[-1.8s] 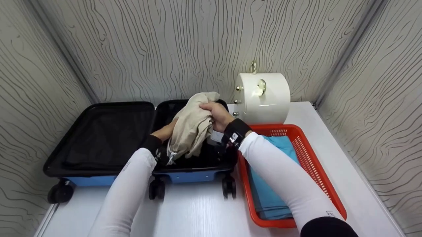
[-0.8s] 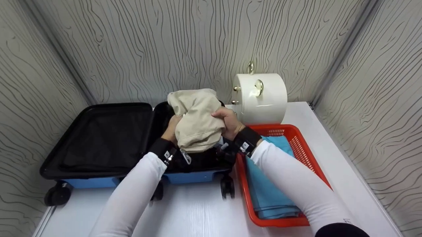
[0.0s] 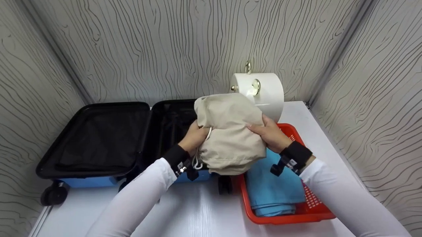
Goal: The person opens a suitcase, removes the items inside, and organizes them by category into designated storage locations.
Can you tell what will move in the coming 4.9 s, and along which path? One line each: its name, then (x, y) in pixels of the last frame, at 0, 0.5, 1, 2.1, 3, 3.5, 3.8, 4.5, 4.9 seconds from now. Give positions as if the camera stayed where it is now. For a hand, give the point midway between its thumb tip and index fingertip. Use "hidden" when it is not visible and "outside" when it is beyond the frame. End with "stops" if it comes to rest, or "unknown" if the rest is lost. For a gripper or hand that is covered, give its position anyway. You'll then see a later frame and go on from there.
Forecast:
beige drawstring shorts: (229, 134) (272, 150) (283, 169) (283, 172) (281, 174) (284, 170) stops
red plastic basket: (283, 176) (283, 176) (283, 176) (283, 176) (283, 176) (283, 176) (280, 172) (286, 175) (300, 179)
left hand: (218, 130) (256, 142) (267, 153) (272, 175) (264, 181) (240, 163) (223, 166) (217, 174) (216, 173)
right hand: (252, 124) (291, 140) (298, 158) (294, 150) (271, 161) (253, 163) (247, 172) (249, 171) (260, 176)

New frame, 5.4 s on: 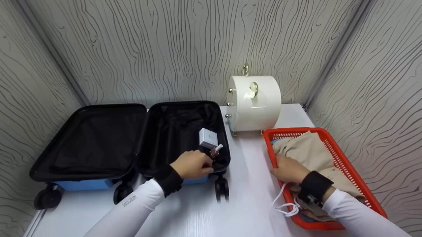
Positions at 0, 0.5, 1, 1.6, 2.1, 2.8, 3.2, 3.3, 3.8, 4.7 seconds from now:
red plastic basket: (321, 178) (332, 169) (326, 151) (322, 140) (323, 141) (315, 129) (311, 121) (309, 119) stops
right hand: (279, 173) (291, 165) (289, 150) (293, 147) (302, 166) (293, 151) (288, 141) (287, 138) (285, 136) (262, 93)

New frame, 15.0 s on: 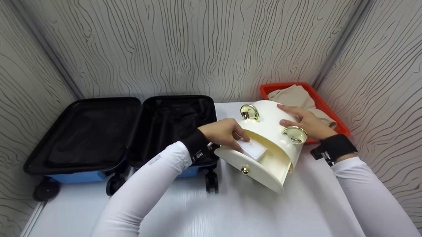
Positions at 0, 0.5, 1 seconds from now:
left hand: (252, 153) (250, 154) (238, 154)

